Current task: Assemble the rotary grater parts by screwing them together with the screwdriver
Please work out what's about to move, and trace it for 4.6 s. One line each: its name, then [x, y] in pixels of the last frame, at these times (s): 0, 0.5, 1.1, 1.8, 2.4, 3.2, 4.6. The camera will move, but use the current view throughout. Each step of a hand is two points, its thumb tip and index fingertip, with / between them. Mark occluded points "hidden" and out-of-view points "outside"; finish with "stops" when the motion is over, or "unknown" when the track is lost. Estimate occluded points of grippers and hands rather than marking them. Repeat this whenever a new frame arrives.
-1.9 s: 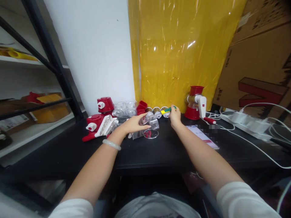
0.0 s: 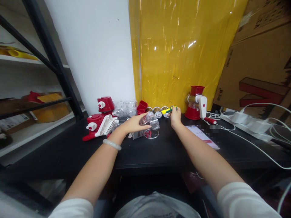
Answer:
left hand: [150, 127]/[149, 113] [150, 127]/[149, 113] [150, 127]/[149, 113] [150, 127]/[148, 115] [149, 128]/[142, 117] [150, 127]/[148, 127] [152, 127]/[149, 127]

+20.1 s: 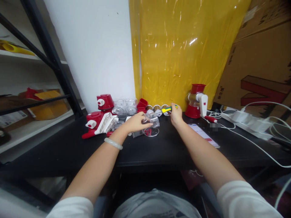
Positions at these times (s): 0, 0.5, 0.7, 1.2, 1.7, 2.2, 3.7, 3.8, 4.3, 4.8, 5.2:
green and yellow screwdriver: [165, 110] [166, 110] [166, 109] [166, 109] [166, 108] [166, 108] hidden [168, 104] stops
clear plastic grater housing: [151, 122] [151, 122] [151, 122] [151, 122] [151, 122] [151, 122] [151, 120] [151, 117] [149, 113] stops
left hand: [153, 125]/[150, 123] [153, 125]/[150, 123] [153, 125]/[150, 123] [153, 125]/[150, 123] [153, 125]/[150, 123] [153, 125]/[150, 124] [152, 123]/[144, 124] [152, 123]/[145, 122] [151, 121]/[149, 116] stops

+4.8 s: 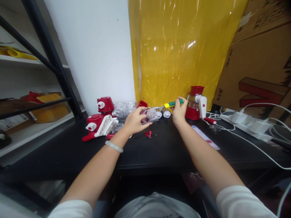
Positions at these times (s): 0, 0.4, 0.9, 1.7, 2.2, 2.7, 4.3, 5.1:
green and yellow screwdriver: [169, 105] [169, 106] [167, 106] [166, 110] [166, 111] stops
clear plastic grater housing: [150, 116] [150, 117] [149, 119] [149, 124] stops
left hand: [151, 123]/[150, 118] [151, 124]/[150, 118] [150, 124]/[142, 125] [150, 126]/[139, 126] stops
right hand: [178, 99]/[179, 97] [178, 99]/[178, 97] [177, 99]/[176, 100] [177, 100]/[173, 106] [174, 101]/[173, 107] [172, 107]/[172, 109] [170, 105]/[171, 109] [172, 108]/[171, 110]

